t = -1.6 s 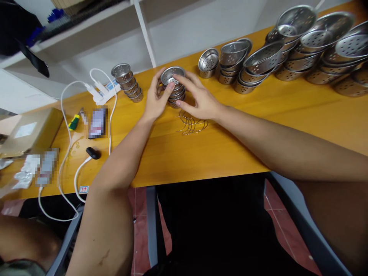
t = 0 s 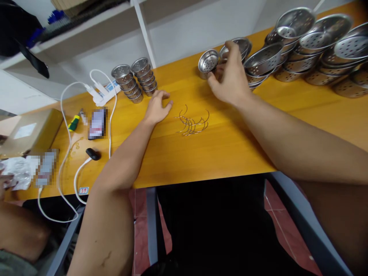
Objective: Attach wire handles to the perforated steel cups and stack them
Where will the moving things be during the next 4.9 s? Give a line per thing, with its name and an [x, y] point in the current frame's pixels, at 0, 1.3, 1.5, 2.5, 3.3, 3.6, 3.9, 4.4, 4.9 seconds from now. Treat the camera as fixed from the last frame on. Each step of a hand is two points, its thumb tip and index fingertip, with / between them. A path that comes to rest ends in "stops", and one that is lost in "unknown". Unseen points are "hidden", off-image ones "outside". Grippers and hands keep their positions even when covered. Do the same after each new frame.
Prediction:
perforated steel cup: hidden [177, 98] [176, 99] [168, 96] [170, 98] [172, 99] [174, 103] stops
perforated steel cup: [208, 61] [208, 61] [208, 61] [208, 61] [204, 65] [197, 75] [184, 74] [175, 94] [178, 96]
perforated steel cup: [205, 74] [205, 74] [205, 74] [205, 74] [200, 78] [194, 86] [194, 85] [196, 81] [196, 81]
left hand: [170, 103]/[169, 97] [185, 108]/[177, 83] [185, 111]/[179, 86] [177, 105]/[163, 87] [177, 107]/[165, 89] [179, 109]/[168, 87] [180, 105]/[166, 76] [181, 106]/[176, 85] [183, 106]/[180, 86]

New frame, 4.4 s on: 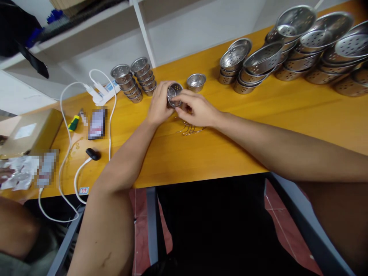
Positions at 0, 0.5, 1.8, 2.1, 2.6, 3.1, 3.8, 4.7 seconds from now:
perforated steel cup: [175, 94] [178, 96] [171, 94] [171, 95] [172, 94] [176, 103] stops
perforated steel cup: [196, 82] [196, 82] [196, 82] [196, 82] [196, 82] [195, 82] [176, 94] [177, 93]
left hand: [180, 105]/[176, 85] [183, 106]/[179, 86] [173, 105]/[167, 85] [174, 105]/[167, 86] [174, 106]/[170, 85] [171, 104]/[163, 82] [181, 107]/[177, 81] [184, 107]/[179, 83]
right hand: [175, 111]/[171, 105] [171, 94]/[189, 103] [180, 107]/[174, 95] [179, 108]/[173, 95] [180, 108]/[171, 98] [188, 92]/[189, 86] [172, 112]/[166, 99] [178, 97]/[180, 100]

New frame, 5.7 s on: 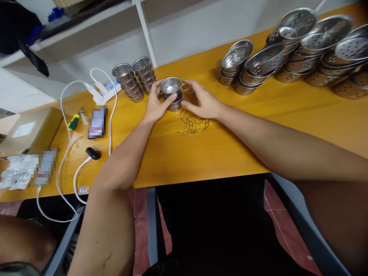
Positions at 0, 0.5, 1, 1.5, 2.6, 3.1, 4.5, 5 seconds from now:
perforated steel cup: [236, 56] [236, 56] [236, 56] [236, 56] [227, 54] [227, 50] [183, 74] [181, 80]
perforated steel cup: [229, 73] [229, 73] [229, 73] [229, 73] [218, 67] [218, 65] [173, 92] [171, 93]
perforated steel cup: [227, 81] [227, 81] [227, 81] [227, 81] [217, 76] [215, 77] [222, 75] [222, 75]
left hand: [172, 99]/[165, 82] [173, 104]/[169, 87] [176, 105]/[174, 87] [175, 101]/[175, 82] [177, 107]/[165, 77] [177, 106]/[167, 79] [183, 108]/[174, 65] [177, 95]/[182, 75]
right hand: [180, 107]/[177, 82] [183, 98]/[175, 89] [182, 98]/[177, 96] [180, 98]/[176, 100] [200, 82]/[211, 57] [202, 79]/[208, 56] [188, 96]/[181, 71] [186, 102]/[176, 86]

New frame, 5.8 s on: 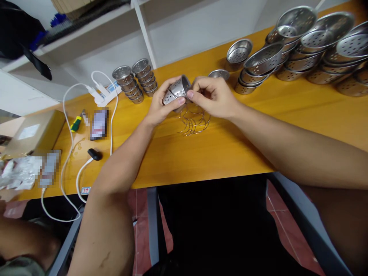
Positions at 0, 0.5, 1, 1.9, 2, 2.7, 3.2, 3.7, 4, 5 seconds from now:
perforated steel cup: [182, 87] [165, 81] [154, 78] [184, 79] [184, 81] [185, 78] stops
perforated steel cup: [171, 96] [159, 93] [150, 90] [163, 96] [164, 96] [162, 92] [176, 97] [176, 97] [177, 96] [179, 96]
right hand: [188, 102]/[193, 101] [207, 69]/[211, 82] [185, 102]/[193, 99] [184, 92]/[185, 89] [183, 94]/[185, 91] [182, 94]/[182, 75] [172, 109]/[168, 97] [173, 111]/[168, 99] [171, 112]/[170, 103] [180, 91]/[193, 101]

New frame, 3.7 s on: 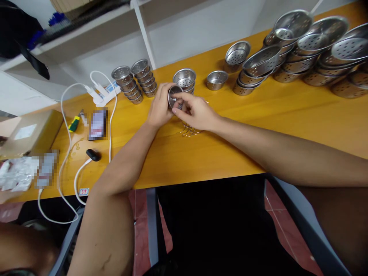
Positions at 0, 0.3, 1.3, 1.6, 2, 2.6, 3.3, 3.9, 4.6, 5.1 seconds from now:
perforated steel cup: [182, 105] [182, 105] [182, 105] [182, 105] [182, 105] [179, 110] [182, 111] [182, 111] [178, 109] [165, 85]
perforated steel cup: [181, 100] [181, 100] [181, 100] [181, 100] [181, 100] [178, 106] [182, 107] [182, 107] [177, 104] [164, 80]
perforated steel cup: [182, 94] [182, 94] [182, 94] [182, 94] [182, 94] [178, 101] [182, 102] [180, 101] [177, 99] [176, 85]
perforated steel cup: [185, 78] [185, 78] [185, 78] [185, 78] [185, 78] [179, 89] [180, 96] [180, 96] [178, 94] [177, 79]
perforated steel cup: [175, 97] [176, 97] [179, 96] [170, 92] [154, 87] [156, 74] [180, 83] [181, 84] [177, 85] [175, 67]
left hand: [179, 106]/[176, 87] [179, 106]/[176, 86] [184, 108]/[177, 84] [180, 103]/[167, 83] [163, 92]/[149, 80] [160, 85]/[151, 72] [177, 99]/[172, 76] [181, 102]/[175, 75] [183, 107]/[169, 76] [174, 102]/[167, 95]
right hand: [172, 112]/[167, 99] [171, 112]/[169, 104] [180, 92]/[193, 102] [178, 113]/[192, 112] [181, 108]/[187, 109] [180, 108]/[179, 75] [184, 95]/[176, 83] [179, 103]/[171, 87] [180, 102]/[173, 76] [194, 96]/[206, 85]

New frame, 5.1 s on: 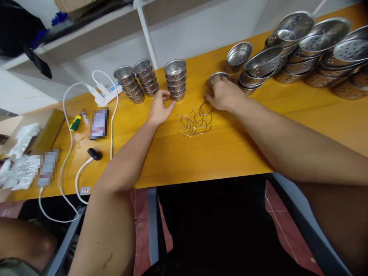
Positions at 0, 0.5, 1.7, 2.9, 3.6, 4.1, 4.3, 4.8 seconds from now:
perforated steel cup: [219, 79] hidden [184, 102] [174, 97] [176, 98] stops
perforated steel cup: [264, 61] [264, 61] [264, 61] [264, 61] [264, 61] [257, 64] [256, 64] [198, 67]
left hand: [176, 102]/[169, 95] [190, 114]/[182, 85] [189, 116]/[186, 92] [179, 103]/[174, 95] [180, 107]/[170, 90] [180, 109]/[172, 91] [180, 109]/[172, 90] [182, 107]/[167, 75]

